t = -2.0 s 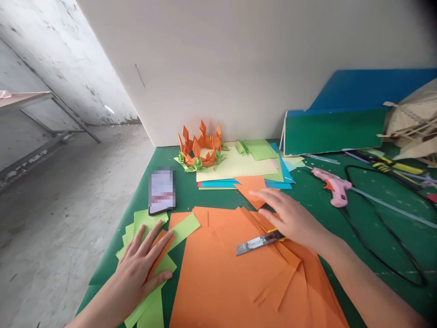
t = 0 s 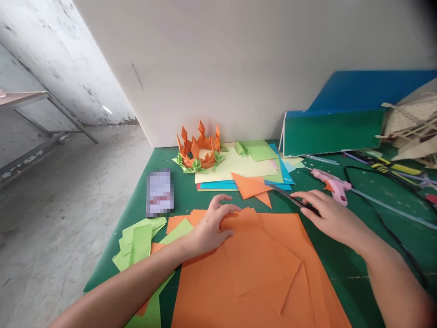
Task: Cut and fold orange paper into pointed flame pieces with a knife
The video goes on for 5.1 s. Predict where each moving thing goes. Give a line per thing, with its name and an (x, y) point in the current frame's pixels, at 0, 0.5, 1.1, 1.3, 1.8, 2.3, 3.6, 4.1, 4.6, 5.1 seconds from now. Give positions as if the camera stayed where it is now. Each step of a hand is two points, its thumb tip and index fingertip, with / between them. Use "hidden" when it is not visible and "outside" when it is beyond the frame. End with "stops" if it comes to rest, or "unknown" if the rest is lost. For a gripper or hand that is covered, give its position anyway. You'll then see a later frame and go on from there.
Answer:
yellow utility knife: (300, 202) (284, 197) (298, 201) (299, 206) (296, 196) stops
small orange paper sheet: (251, 251) (251, 250) (251, 250) (249, 248) (249, 248) (251, 238) (239, 229) (249, 235) (251, 228) (251, 228)
folded orange paper triangle: (249, 186) (246, 181) (241, 181) (237, 180) stops
left hand: (230, 231)/(241, 214) (229, 228)/(240, 213) (232, 224)/(238, 221) (232, 222)/(236, 215) (234, 221)/(232, 207) (234, 217)/(229, 202) (238, 214)/(226, 211) (241, 218)/(230, 206) (245, 222)/(234, 210) (244, 222)/(237, 217)
right hand: (303, 206)/(291, 196) (277, 202)/(261, 192) (300, 203)/(285, 196) (299, 206)/(283, 200) (255, 218)/(250, 199) (258, 210)/(260, 200) (242, 252)/(238, 240) (243, 227)/(246, 234) (247, 216)/(244, 218) (246, 216)/(244, 217)

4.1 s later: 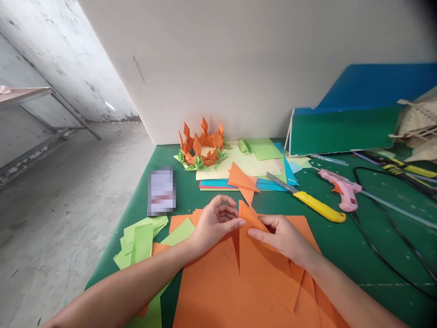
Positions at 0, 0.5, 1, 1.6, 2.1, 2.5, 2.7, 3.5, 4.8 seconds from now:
left hand: (246, 221)/(234, 208) (249, 225)/(238, 212) (248, 225)/(241, 219) (251, 224)/(243, 220) (245, 226)/(245, 223) (244, 228)/(250, 225) (244, 227)/(250, 226) (246, 227)/(252, 226) (242, 234)/(256, 227)
right hand: (247, 230)/(250, 237) (251, 219)/(248, 221) (251, 219)/(248, 219) (253, 217)/(249, 221) (251, 210)/(258, 218) (251, 212)/(260, 221) (251, 212)/(258, 220) (250, 212)/(256, 220) (252, 210)/(255, 215)

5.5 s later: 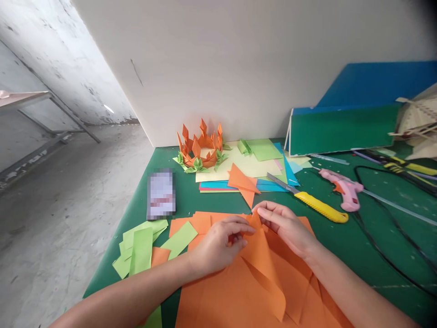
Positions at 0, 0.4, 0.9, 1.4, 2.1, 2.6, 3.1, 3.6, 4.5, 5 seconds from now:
small orange paper sheet: (259, 258) (260, 258) (244, 248) (245, 245) (243, 248) (243, 249) (248, 245) (246, 246) (250, 248) (247, 242)
left hand: (242, 240)/(257, 235) (242, 241)/(257, 230) (237, 229)/(243, 218) (234, 229)/(248, 225) (236, 259)/(247, 224) (243, 252)/(245, 223) (240, 241)/(244, 218) (238, 243)/(241, 219) (238, 219)/(240, 217) (224, 207)/(225, 214)
right hand: (258, 208)/(255, 213) (254, 209)/(255, 214) (251, 241)/(240, 244) (248, 248)/(236, 247) (248, 249)/(236, 247) (249, 250)/(237, 249) (251, 231)/(250, 232) (256, 237)/(260, 245) (257, 252)/(276, 261) (261, 253)/(280, 267)

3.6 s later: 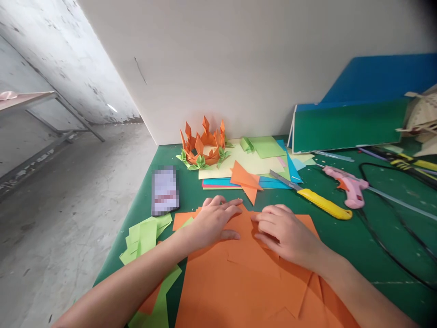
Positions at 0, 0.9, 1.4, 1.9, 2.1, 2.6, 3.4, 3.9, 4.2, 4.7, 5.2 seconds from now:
small orange paper sheet: (249, 241) (252, 243) (249, 236) (254, 206) (264, 195) (255, 247) (242, 239) (239, 227) (242, 228) stops
left hand: (240, 238)/(243, 214) (241, 214)/(243, 213) (227, 203)/(227, 210) (224, 193)/(224, 197) (232, 194)/(227, 196) (227, 204)/(237, 208) (242, 219)/(244, 223) (236, 213)/(245, 219) (240, 229)/(244, 221) (238, 224)/(250, 227) (236, 223)/(250, 228)
right hand: (258, 232)/(262, 239) (260, 246)/(278, 255) (263, 247)/(282, 260) (281, 220)/(293, 201) (277, 215)/(289, 187) (276, 232)/(259, 233) (261, 242)/(255, 241) (253, 223)/(260, 230) (252, 221)/(258, 228) (257, 222)/(252, 222) (269, 231)/(252, 230)

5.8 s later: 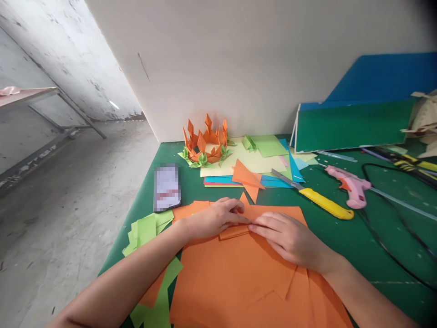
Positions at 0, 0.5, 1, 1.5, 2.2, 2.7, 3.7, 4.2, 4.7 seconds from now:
yellow utility knife: (312, 195) (312, 195) (312, 195) (312, 195) (312, 195) (312, 195) (309, 193) (301, 206) (291, 222)
small orange paper sheet: (240, 228) (241, 228) (242, 228) (245, 228) (243, 222) (245, 221) (247, 223) (250, 223) (252, 223)
left hand: (236, 219)/(253, 226) (240, 226)/(252, 227) (241, 227)/(251, 227) (240, 228)/(250, 227) (238, 224)/(242, 232) (240, 227)/(244, 231) (242, 242)/(251, 219) (242, 240)/(248, 226) (243, 243)/(249, 227)
right hand: (267, 233)/(248, 228) (263, 236)/(246, 231) (263, 236)/(245, 232) (271, 234)/(255, 235) (241, 249)/(221, 243) (253, 244)/(233, 242) (307, 195)/(305, 181) (299, 205)/(286, 196) (283, 222)/(266, 215)

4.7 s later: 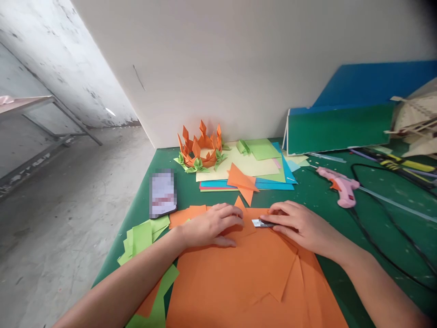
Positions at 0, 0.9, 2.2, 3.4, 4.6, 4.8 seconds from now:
yellow utility knife: (283, 224) (281, 227) (275, 231) (271, 237) (264, 249) (264, 249)
left hand: (238, 246)/(244, 230) (237, 226)/(247, 227) (236, 227)/(245, 227) (236, 227)/(245, 228) (235, 226)/(248, 231) (238, 234)/(250, 233)
right hand: (276, 224)/(259, 217) (279, 226)/(261, 222) (270, 231)/(259, 231) (268, 240)/(255, 236) (266, 221)/(251, 216) (260, 221)/(242, 210)

